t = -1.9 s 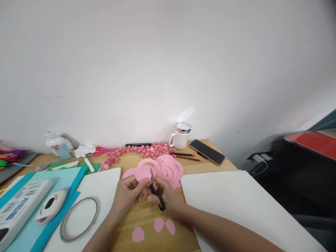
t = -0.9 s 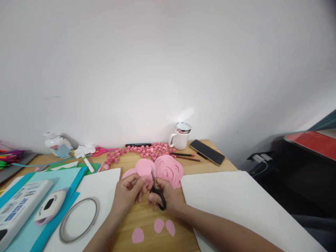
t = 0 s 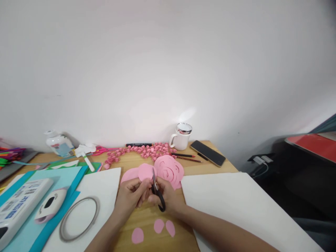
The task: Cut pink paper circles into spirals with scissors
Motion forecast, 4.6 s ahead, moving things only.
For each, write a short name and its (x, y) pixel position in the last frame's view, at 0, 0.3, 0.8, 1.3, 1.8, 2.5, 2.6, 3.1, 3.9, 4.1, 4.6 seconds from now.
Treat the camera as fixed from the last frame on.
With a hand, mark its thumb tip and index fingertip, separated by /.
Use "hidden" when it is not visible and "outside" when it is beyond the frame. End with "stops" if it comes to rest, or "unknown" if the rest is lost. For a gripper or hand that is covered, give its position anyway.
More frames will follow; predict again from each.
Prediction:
left hand: (151, 179)/(143, 200) (149, 178)/(142, 198) (145, 176)/(140, 194) (147, 177)/(145, 195) (151, 179)/(144, 201) (147, 178)/(141, 196) (146, 177)/(140, 196) (148, 179)/(144, 196) (148, 178)/(143, 197) (148, 179)/(143, 195) (144, 176)/(139, 192)
right hand: (148, 206)/(151, 191) (147, 203)/(150, 191) (146, 199)/(151, 193) (144, 207)/(149, 196) (147, 207)/(151, 191) (146, 202)/(150, 192) (146, 201)/(150, 193) (144, 206)/(149, 196) (148, 208)/(149, 193) (147, 206)/(149, 193) (145, 204)/(149, 194)

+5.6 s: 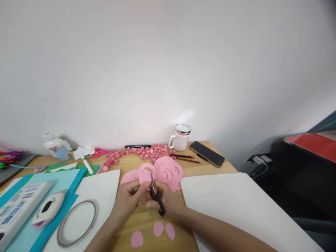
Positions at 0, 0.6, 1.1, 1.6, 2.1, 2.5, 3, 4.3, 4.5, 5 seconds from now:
black-handled scissors: (154, 193) (155, 194) (154, 194) (155, 195) (155, 194) (155, 194) (153, 194) (153, 196) (154, 195) (164, 185)
pink paper circle cut into a spiral: (146, 175) (146, 174) (146, 175) (147, 176) (148, 175) (147, 177) (146, 175) (147, 178) (148, 180) (149, 188)
left hand: (148, 183)/(142, 200) (145, 180)/(139, 196) (146, 180)/(142, 194) (150, 183)/(143, 199) (148, 181)/(144, 194) (143, 178)/(142, 186) (145, 178)/(144, 187) (143, 179)/(143, 185) (147, 180)/(146, 189) (149, 187)/(144, 197)
right hand: (147, 213)/(149, 195) (145, 208)/(148, 197) (144, 208)/(147, 198) (146, 214)/(148, 196) (145, 210)/(149, 196) (144, 209)/(148, 197) (144, 210)/(148, 198) (144, 211)/(147, 199) (144, 212)/(147, 198) (154, 182)/(158, 181)

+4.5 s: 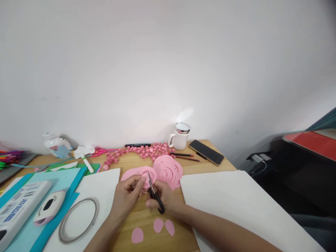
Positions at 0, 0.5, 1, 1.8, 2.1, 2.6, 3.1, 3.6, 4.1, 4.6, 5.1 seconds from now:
black-handled scissors: (153, 193) (164, 182) (152, 190) (175, 171) (169, 169) (159, 179) (163, 176) (154, 193) stops
pink paper circle cut into a spiral: (148, 177) (148, 185) (145, 188) (162, 160) (163, 167) (166, 170) stops
pink paper circle: (132, 173) (132, 173) (132, 173) (132, 173) (135, 181) (135, 183) (140, 177) (128, 171) (131, 175) (132, 172) (136, 173)
left hand: (146, 178)/(146, 187) (149, 184)/(143, 195) (138, 186)/(138, 182) (138, 184)/(137, 182) (139, 185)/(137, 184) (129, 177)/(132, 180) (149, 180)/(146, 190) (143, 177)/(144, 186) (146, 179)/(143, 193) (146, 179)/(138, 199) (149, 180)/(144, 198)
right hand: (144, 210)/(147, 195) (153, 180)/(157, 179) (151, 194)/(148, 187) (168, 165)/(173, 161) (165, 165)/(168, 159) (150, 180)/(152, 177) (152, 177)/(158, 175) (144, 209)/(146, 191) (144, 206)/(147, 194) (145, 205)/(148, 196) (144, 206)/(150, 193)

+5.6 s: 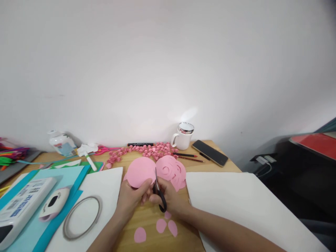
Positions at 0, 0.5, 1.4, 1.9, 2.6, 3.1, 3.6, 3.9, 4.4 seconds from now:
left hand: (152, 179)/(147, 196) (151, 177)/(148, 194) (151, 179)/(145, 194) (150, 177)/(146, 192) (151, 180)/(145, 194) (150, 176)/(148, 190) (152, 179)/(147, 193) (152, 179)/(147, 192) (150, 177)/(144, 190)
right hand: (149, 203)/(152, 195) (148, 204)/(150, 196) (148, 199)/(151, 192) (147, 200)/(150, 193) (149, 198)/(151, 191) (149, 196)/(152, 192) (150, 198)/(152, 190) (149, 197)/(152, 189) (150, 194)/(154, 191)

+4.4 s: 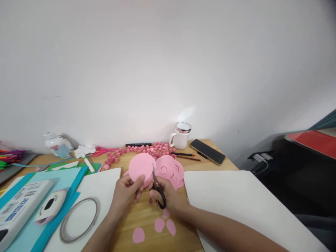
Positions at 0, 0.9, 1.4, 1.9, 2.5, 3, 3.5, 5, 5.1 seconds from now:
right hand: (148, 194)/(152, 191) (147, 194)/(152, 190) (147, 195)/(151, 191) (146, 197)/(152, 178) stops

